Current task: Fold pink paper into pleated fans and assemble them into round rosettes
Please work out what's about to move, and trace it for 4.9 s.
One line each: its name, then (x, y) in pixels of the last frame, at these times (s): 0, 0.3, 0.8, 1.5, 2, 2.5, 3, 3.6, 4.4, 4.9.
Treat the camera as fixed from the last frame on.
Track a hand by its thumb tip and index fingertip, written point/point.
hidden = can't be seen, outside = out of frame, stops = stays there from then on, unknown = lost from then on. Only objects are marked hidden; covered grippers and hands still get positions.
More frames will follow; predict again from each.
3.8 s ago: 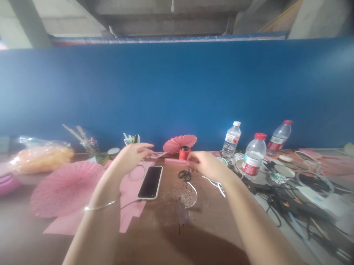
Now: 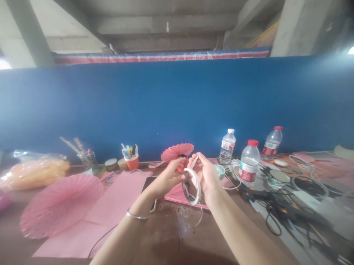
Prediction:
white tape roll: (191, 186) (182, 182) (164, 184) (163, 164) (170, 164) (168, 168) (150, 173) (126, 180) stops
small pleated pink paper fan: (177, 194) (177, 194) (177, 194) (177, 194) (177, 194) (177, 194) (177, 194) (178, 185) (185, 176) (179, 176)
left hand: (186, 172)/(187, 162) (175, 163)/(178, 174) (171, 175)/(171, 179) (165, 166)/(167, 167) (170, 169)/(174, 170) (170, 165)/(170, 167) (144, 179)/(142, 170) (167, 194)/(171, 188) (166, 171)/(171, 169) (163, 169)/(169, 165)
right hand: (198, 152)/(198, 156) (198, 150)/(199, 152) (190, 156)/(194, 156) (202, 163)/(198, 153) (176, 169)/(173, 169) (180, 168)/(177, 172) (195, 159)/(192, 153) (199, 156)/(197, 151) (185, 176)/(188, 166) (187, 170)/(188, 167)

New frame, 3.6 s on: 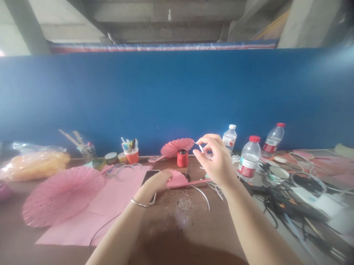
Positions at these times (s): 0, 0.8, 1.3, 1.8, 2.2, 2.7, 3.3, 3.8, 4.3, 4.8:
small pleated pink paper fan: (177, 179) (187, 169) (181, 168) (173, 163) (173, 156) (181, 158) (180, 160) (180, 161) (182, 161) (185, 162)
left hand: (166, 188)/(170, 182) (165, 165)/(170, 163) (162, 164)/(169, 159) (164, 159)/(167, 149) (166, 155)/(166, 151) (174, 159)/(177, 158) (175, 162)/(179, 160) (176, 163)/(179, 161) (177, 163)/(181, 161) (169, 160)/(174, 156)
right hand: (199, 151)/(197, 146) (184, 170)/(188, 161) (187, 165)/(188, 162) (180, 168)/(184, 165) (178, 164)/(180, 162) (177, 162)/(181, 155) (178, 161)/(186, 153) (178, 161)/(186, 155) (177, 160)/(186, 160) (173, 165)/(182, 161)

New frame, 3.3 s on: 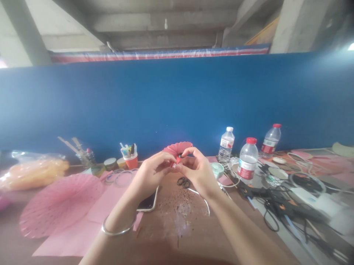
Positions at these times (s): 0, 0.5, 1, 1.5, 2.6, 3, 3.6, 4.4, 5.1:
small pleated pink paper fan: (172, 166) (172, 166) (174, 167) (175, 168) (166, 165) (171, 166) (164, 167) hidden (163, 166)
white tape strip: hidden hidden hidden hidden (164, 162) (164, 165) (161, 171) (165, 169) (163, 163)
left hand: (173, 166)/(177, 164) (174, 167)/(177, 165) (175, 167)/(179, 166) (168, 164)/(172, 161) (152, 155)/(152, 150) (153, 159)/(156, 155) (133, 148)/(132, 148) (152, 154)/(152, 150) (152, 154)/(152, 150)
right hand: (176, 165)/(184, 157) (175, 165)/(183, 159) (175, 165)/(184, 164) (171, 169)/(180, 165) (174, 165)/(179, 174) (174, 166)/(177, 173) (182, 159)/(185, 168) (172, 180)/(167, 180) (183, 163)/(180, 159)

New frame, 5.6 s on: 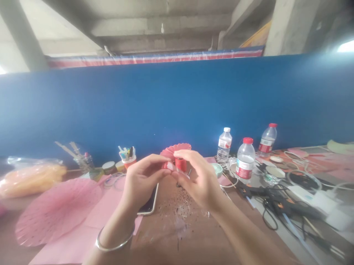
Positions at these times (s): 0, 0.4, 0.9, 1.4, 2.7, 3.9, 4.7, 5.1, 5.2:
small pleated pink paper fan: (169, 166) (173, 169) (176, 172) (175, 171) (159, 160) (147, 158) stops
left hand: (169, 170)/(169, 162) (174, 173)/(173, 167) (173, 177)/(178, 175) (170, 177)/(176, 176) (150, 157)/(147, 152) (130, 149)/(129, 147) (127, 149)/(126, 147) stops
right hand: (176, 173)/(173, 163) (183, 171)/(175, 171) (181, 173)/(175, 174) (181, 175)/(175, 177) (191, 162)/(193, 166) (179, 166)/(175, 172) (168, 180)/(164, 171) (169, 178)/(168, 174) (171, 174)/(169, 170)

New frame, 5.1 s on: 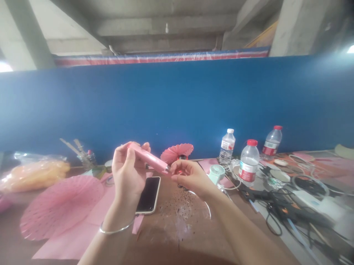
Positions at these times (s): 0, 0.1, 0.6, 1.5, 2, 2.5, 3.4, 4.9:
small pleated pink paper fan: (150, 158) (149, 157) (146, 158) (164, 165) (163, 168) (167, 175) (159, 163) (148, 156)
left hand: (131, 148)/(131, 146) (131, 148)/(130, 146) (128, 146)/(128, 145) (149, 150)/(148, 148) (150, 152)/(147, 149) (159, 160)/(156, 156) (145, 148)/(147, 148) (132, 146)/(130, 141)
right hand: (172, 178)/(171, 173) (173, 174)/(172, 170) (184, 160)/(182, 158) (178, 181)/(177, 164) (176, 190)/(170, 164) (176, 199)/(162, 174) (170, 191)/(170, 164) (210, 146)/(206, 148)

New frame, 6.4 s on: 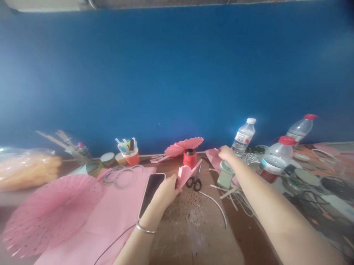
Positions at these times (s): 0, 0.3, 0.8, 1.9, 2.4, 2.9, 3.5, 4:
small pleated pink paper fan: (186, 175) (185, 175) (180, 174) stops
small pink paper sheet: (214, 158) (214, 153) hidden (188, 217) (199, 222) (201, 215) stops
left hand: (180, 190)/(178, 187) (181, 189)/(178, 186) (171, 177)/(169, 173) (172, 215)/(176, 214) (178, 211)/(187, 204) (184, 218)/(188, 216) (185, 219)/(195, 213) (188, 222)/(195, 215)
right hand: (219, 155)/(218, 155) (218, 142)/(218, 142) unknown

